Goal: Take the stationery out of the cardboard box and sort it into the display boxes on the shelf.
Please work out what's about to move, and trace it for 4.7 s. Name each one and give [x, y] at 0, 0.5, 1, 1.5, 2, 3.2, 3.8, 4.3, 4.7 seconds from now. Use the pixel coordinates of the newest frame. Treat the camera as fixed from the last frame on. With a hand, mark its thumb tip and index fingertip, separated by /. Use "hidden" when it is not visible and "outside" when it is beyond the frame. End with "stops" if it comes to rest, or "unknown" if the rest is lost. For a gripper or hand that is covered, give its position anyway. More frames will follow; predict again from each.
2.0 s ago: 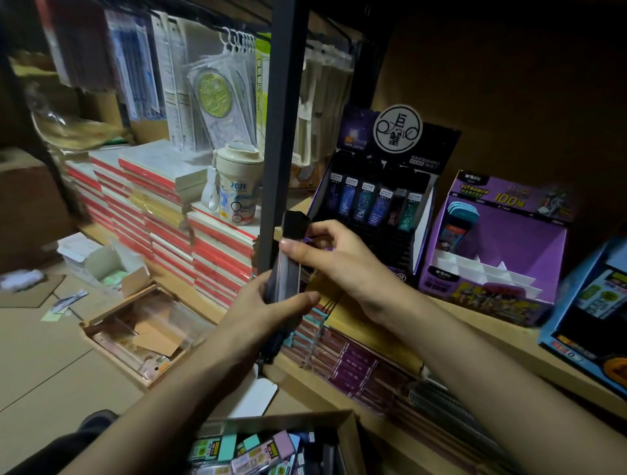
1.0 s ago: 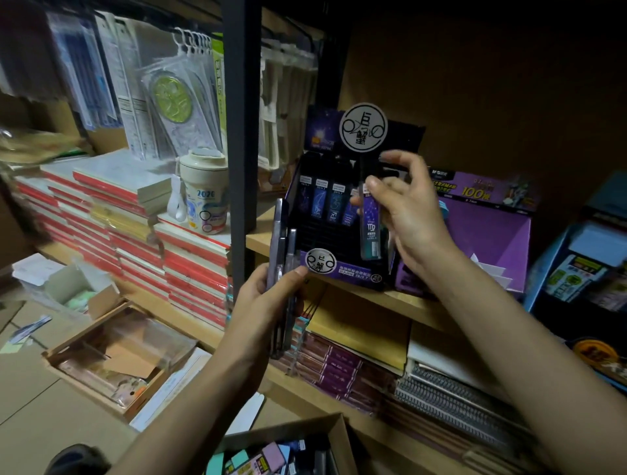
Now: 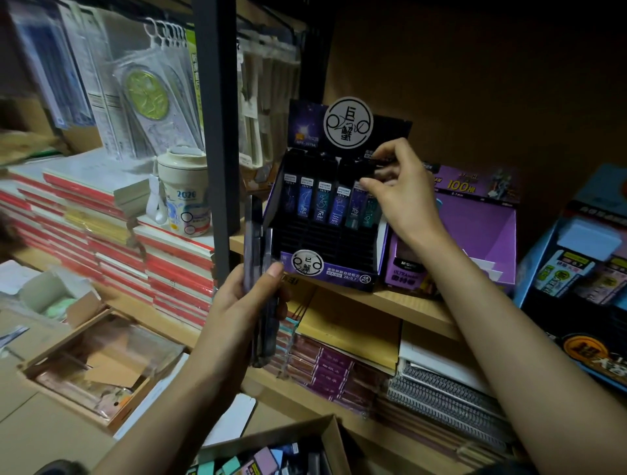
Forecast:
purple display box: [465, 235] [460, 235] [427, 239] [427, 239] [427, 239] [442, 239] [454, 224] [460, 239] [484, 243]
blue display box: [580, 279] [580, 279] [580, 279] [580, 279] [580, 279] [580, 279] [580, 279] [580, 279] outside
slim blue-pink lead case: [267, 292] [270, 308] [279, 299] [356, 200] [375, 197] [373, 210] stops
slim dark purple lead case: [253, 250] [246, 253] [256, 246] [271, 242] [258, 238] [299, 241] [318, 250] [425, 284] [480, 271]
left hand: [276, 267]/[285, 268] [274, 272]/[286, 273] [281, 263]/[294, 261] [292, 255]/[301, 256] [279, 251]/[288, 259] [322, 259]/[322, 274] [340, 269]/[337, 288] [419, 311]/[428, 299] [462, 294]/[465, 264]
right hand: [360, 179]/[371, 159] [371, 178]/[369, 160] [355, 176]/[349, 170] [383, 167]/[380, 165] [391, 164]/[390, 154] [428, 211]/[424, 204] [431, 254]/[433, 241] [503, 303]/[505, 275] [549, 325]/[543, 295]

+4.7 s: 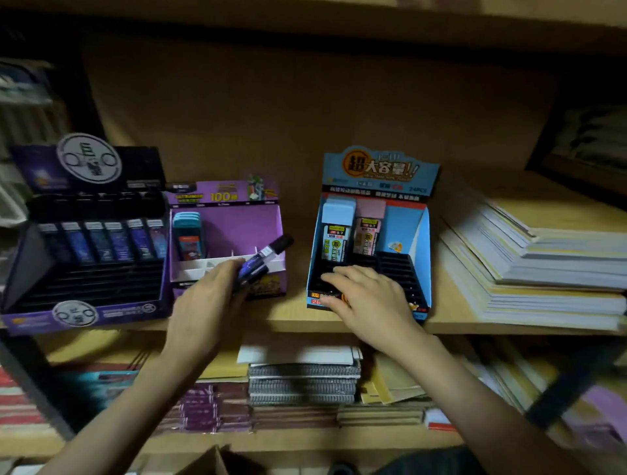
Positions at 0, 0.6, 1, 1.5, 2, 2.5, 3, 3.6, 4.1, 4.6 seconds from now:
slim dark purple lead case: [257, 264] [235, 262] [160, 297] [87, 274] [17, 303] [57, 222] [66, 244] [37, 248] [4, 253] [4, 253]
slim blue-pink lead case: hidden hidden hidden outside outside outside outside outside [34, 236] [38, 246]
left hand: [246, 290]/[244, 263] [248, 294]/[249, 283] [165, 315]/[163, 339] [31, 300]/[63, 304] outside/[0, 330] outside outside outside [15, 300]/outside [35, 298]/[20, 278]
right hand: [318, 291]/[318, 266] [327, 257]/[325, 243] [168, 274]/[169, 296] [92, 249]/[83, 265] outside/[1, 308] [31, 198]/[29, 193] [37, 222]/[42, 218] outside [56, 198]/[57, 199] [58, 215]/[59, 201]

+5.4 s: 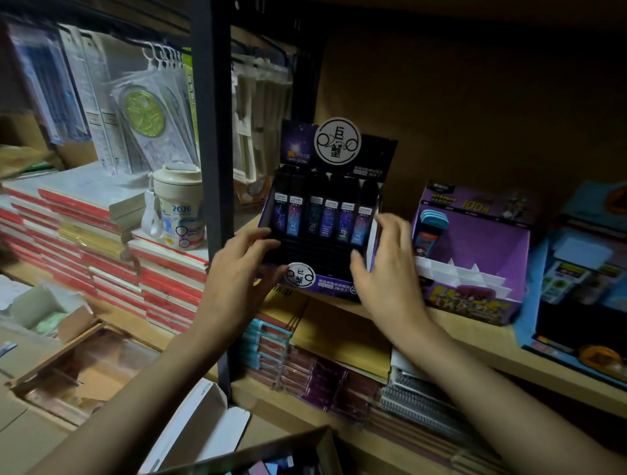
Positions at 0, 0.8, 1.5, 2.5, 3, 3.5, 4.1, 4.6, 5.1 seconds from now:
wide blue-capped lead case: hidden hidden outside outside outside [287, 472] [302, 438] [315, 416] [319, 397]
slim blue-pink lead case: hidden hidden hidden hidden hidden outside outside [287, 467] [288, 432]
slim dark blue lead case: hidden hidden hidden hidden hidden outside outside [253, 448] [265, 431]
wide pink-capped lead case: hidden outside outside outside outside outside outside outside [298, 398]
left hand: [281, 273]/[276, 244] [263, 313]/[264, 287] outside outside outside outside outside [261, 465]/[266, 448] outside/[283, 421]
right hand: [355, 248]/[373, 214] [335, 285]/[353, 242] outside outside outside outside/[294, 455] [302, 453]/[307, 423] [316, 429]/[313, 395] [315, 400]/[309, 377]

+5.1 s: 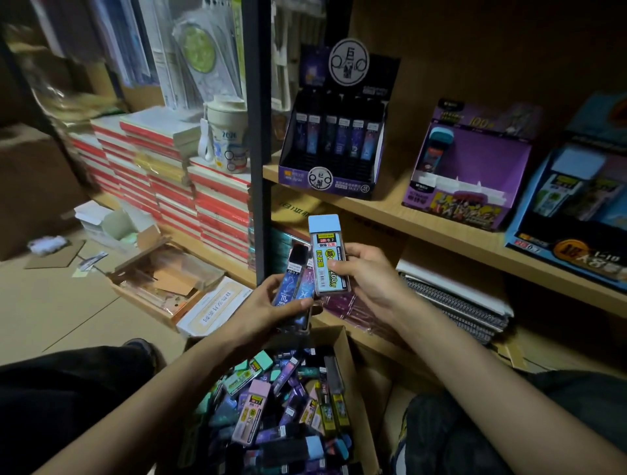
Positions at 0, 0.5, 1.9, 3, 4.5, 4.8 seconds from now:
wide blue-capped lead case: [328, 255] [389, 186] [571, 179] [560, 185] stops
slim blue-pink lead case: [306, 282] [317, 194] [402, 193] [386, 190] [327, 137] [327, 136]
slim dark blue lead case: [289, 279] [296, 195] [380, 195] [364, 193] [238, 173] [244, 178]
wide pink-capped lead case: [311, 248] [328, 193] [410, 194] [394, 192] [262, 171] [267, 176]
left hand: [309, 305]/[302, 280] [326, 214]/[316, 197] [404, 213]/[406, 194] [390, 206]/[388, 190] [266, 180]/[270, 171] [269, 187]/[272, 178]
right hand: [326, 263]/[323, 249] [392, 181]/[387, 176] [576, 180]/[582, 175] [387, 169]/[405, 173] [327, 127]/[332, 134] [270, 93]/[277, 106]

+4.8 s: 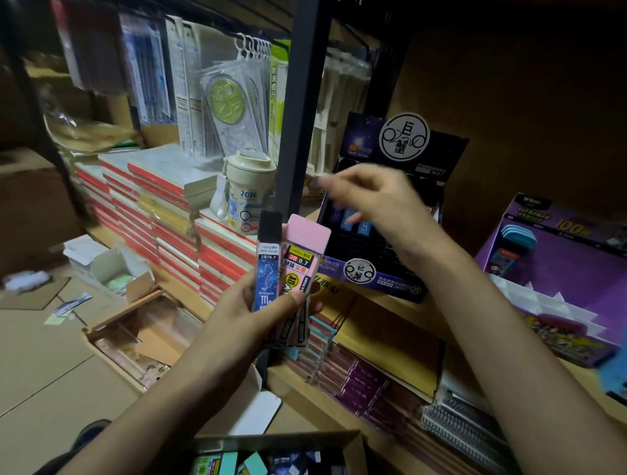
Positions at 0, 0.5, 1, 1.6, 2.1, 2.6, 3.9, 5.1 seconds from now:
slim dark blue lead case: [266, 269] [294, 273] [409, 206] [387, 217] stops
wide pink-capped lead case: [297, 269] [317, 295] [309, 290] [306, 288] [324, 283] [484, 326] outside outside
wide pink-capped lead case: [292, 318] [303, 341] [297, 292] [293, 294] [308, 287] [445, 335] [588, 371] outside
left hand: [302, 295]/[303, 274] [312, 325]/[309, 295] [318, 322]/[313, 293] [314, 317]/[312, 290] [335, 313]/[331, 286] [469, 362]/[460, 337] [603, 367]/[604, 363] outside/[586, 332]
right hand: [319, 177]/[323, 189] [299, 237]/[298, 224] [429, 179]/[439, 164] [395, 198]/[407, 176] [366, 224]/[361, 239] [534, 323]/[545, 307] outside outside

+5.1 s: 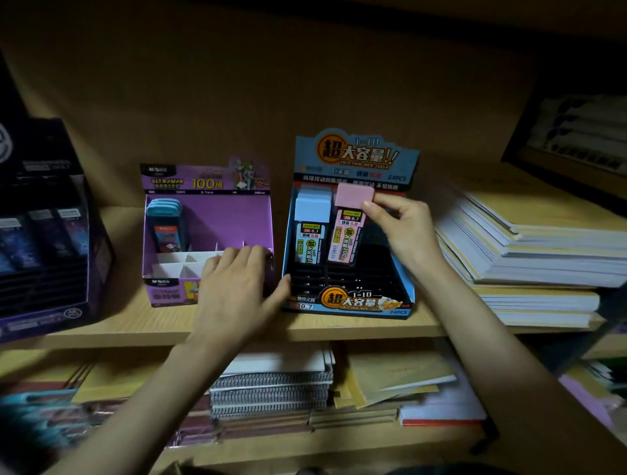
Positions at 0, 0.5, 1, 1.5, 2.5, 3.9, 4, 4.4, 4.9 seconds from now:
left hand: [288, 276]/[262, 267] [287, 278]/[243, 283] [285, 271]/[244, 270] [215, 318]/[199, 303] outside outside outside outside outside
right hand: [363, 203]/[359, 184] [356, 213]/[354, 206] [337, 235]/[345, 238] [329, 232]/[333, 209] outside outside outside outside outside/[79, 474]

